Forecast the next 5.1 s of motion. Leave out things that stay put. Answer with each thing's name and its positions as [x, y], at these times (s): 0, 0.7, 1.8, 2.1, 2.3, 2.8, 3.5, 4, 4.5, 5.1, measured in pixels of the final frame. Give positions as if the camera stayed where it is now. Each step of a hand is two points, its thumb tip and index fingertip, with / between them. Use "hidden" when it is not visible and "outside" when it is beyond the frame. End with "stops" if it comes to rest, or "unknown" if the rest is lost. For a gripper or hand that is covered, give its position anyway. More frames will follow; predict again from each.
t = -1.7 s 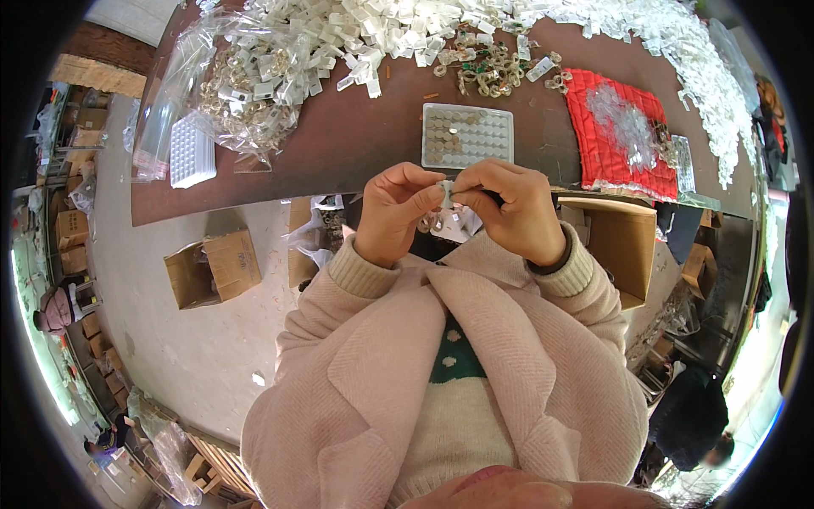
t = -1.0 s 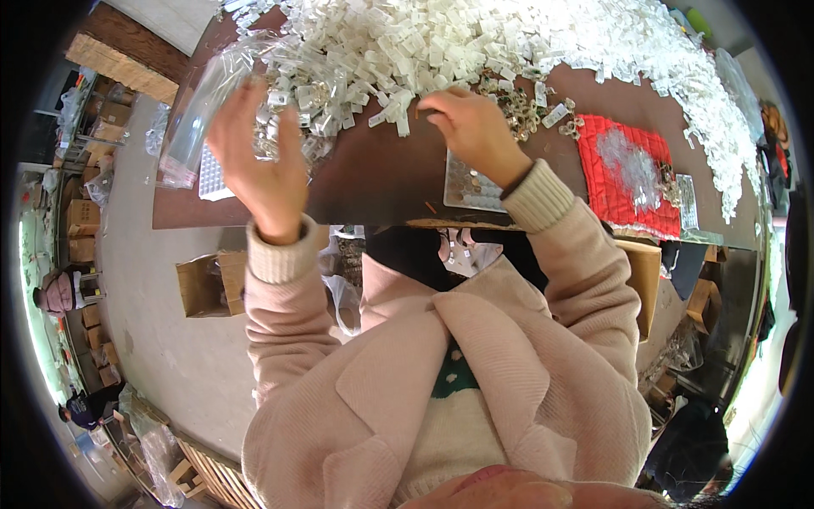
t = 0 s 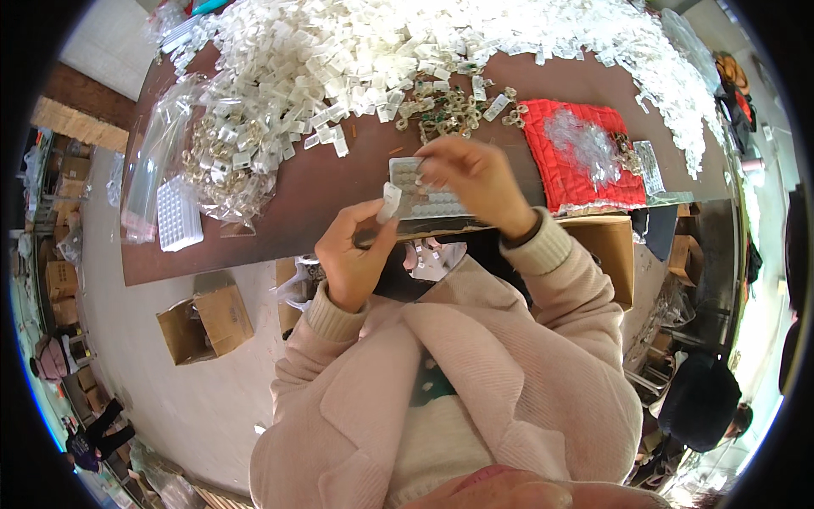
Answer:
white hinged plastic battery case: [389, 201] [386, 202] [390, 200] [408, 187] [395, 195] [385, 207] [379, 219] [370, 212] stops
coiled LED wire with green circuit board: hidden [512, 107] [539, 71] [461, 197] [430, 222] [415, 217] [401, 233] [394, 234] [392, 240] [393, 250]
left hand: [387, 220]/[376, 202] [386, 223]/[381, 205] [391, 220]/[384, 203] [413, 212]/[399, 195] [401, 217]/[388, 206] [390, 229]/[377, 216] [393, 243]/[374, 230] [382, 235]/[361, 224] [368, 230]/[362, 222] [362, 227]/[363, 217]
right hand: [435, 158]/[432, 150] [509, 130]/[510, 126] [538, 70]/[535, 60] [447, 199]/[443, 182] [428, 225]/[419, 207] [432, 218]/[427, 205] [418, 235]/[412, 224] [404, 239]/[402, 219] [394, 238]/[409, 224] [457, 168]/[453, 160]

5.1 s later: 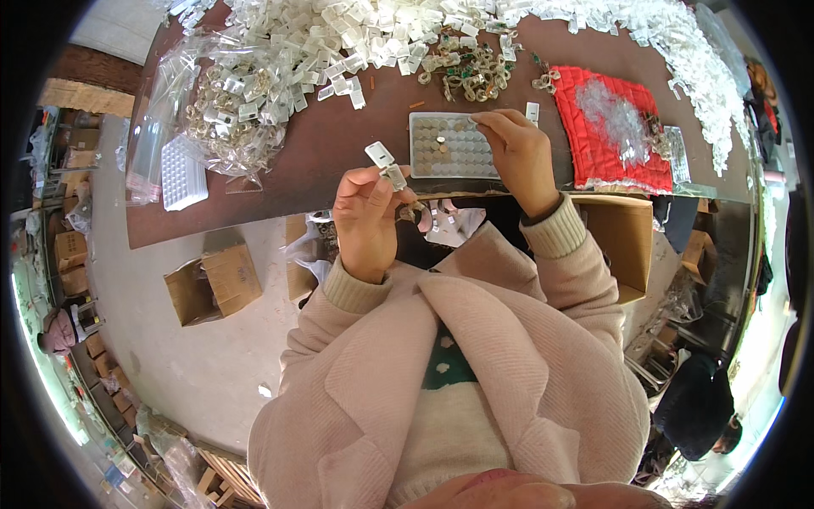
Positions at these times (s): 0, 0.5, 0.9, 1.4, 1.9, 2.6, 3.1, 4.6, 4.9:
white hinged plastic battery case: [387, 165] [397, 161] [420, 148] [425, 143] [427, 146] [405, 148] [420, 147] [428, 176] [409, 177]
coiled LED wire with green circuit board: [410, 210] [411, 210] [430, 196] [437, 198] [441, 201] [429, 198] [436, 203] [428, 218] [414, 218]
thin metal pick tool: [477, 122] [466, 123] [470, 125] [441, 152] [450, 139] [458, 127] hidden hidden hidden
left hand: [377, 184]/[379, 172] [388, 178]/[385, 165] [410, 166]/[409, 153] [413, 161]/[415, 147] [414, 166]/[419, 155] [391, 162]/[400, 154] [408, 165]/[407, 155] [400, 175]/[420, 163] [392, 178]/[417, 168]
right hand: [483, 128]/[478, 119] [469, 126]/[469, 118] [470, 132]/[468, 120] [454, 156]/[444, 142] [451, 163]/[434, 149] [474, 132]/[464, 123] [453, 150]/[451, 140] [441, 196]/[434, 179] [428, 196]/[424, 182]

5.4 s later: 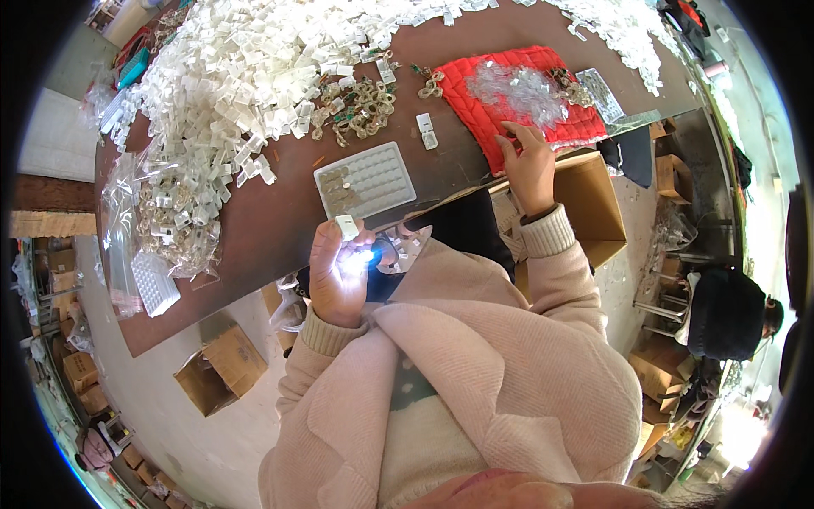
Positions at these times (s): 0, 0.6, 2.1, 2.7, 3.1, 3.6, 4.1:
white hinged plastic battery case: [346, 228] [367, 227] hidden hidden hidden hidden hidden
white hinged plastic battery case: [427, 131] [427, 131] [404, 136] [331, 206] [350, 202] [346, 207] [331, 195]
coiled LED wire with green circuit board: [430, 83] [430, 83] [430, 83] [429, 86] [447, 80] [432, 89] [377, 163]
left hand: [325, 225]/[344, 224] [345, 229]/[355, 214] [294, 210]/[279, 184] [324, 221]/[323, 207] [342, 217]/[344, 204] [340, 226]/[341, 210] [325, 214]/[330, 190]
right hand: [498, 139]/[498, 128] [394, 216]/[370, 206] [416, 156]/[419, 147] [420, 70]/[424, 61] [449, 65]/[445, 60] [443, 71]/[438, 65] [376, 143]/[366, 137]

